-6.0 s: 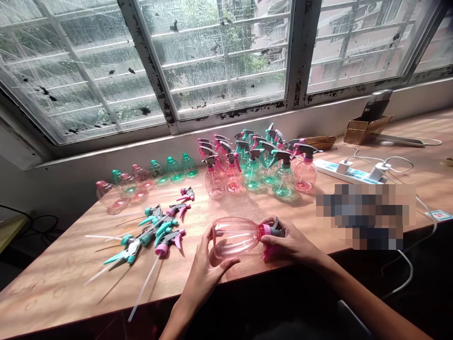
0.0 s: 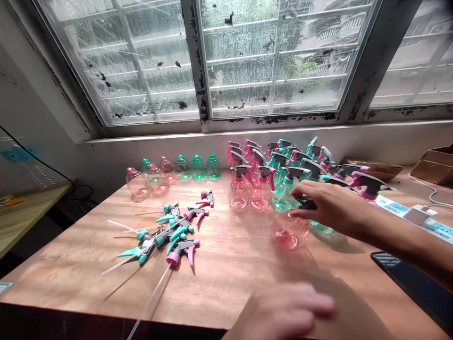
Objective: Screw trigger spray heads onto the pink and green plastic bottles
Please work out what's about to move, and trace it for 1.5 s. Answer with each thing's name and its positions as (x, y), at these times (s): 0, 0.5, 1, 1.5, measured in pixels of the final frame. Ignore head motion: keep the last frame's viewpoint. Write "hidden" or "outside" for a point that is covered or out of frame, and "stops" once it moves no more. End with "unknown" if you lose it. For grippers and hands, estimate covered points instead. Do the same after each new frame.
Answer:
pink spray bottle with pink and grey trigger head: hidden (289, 208) (289, 211) (301, 217)

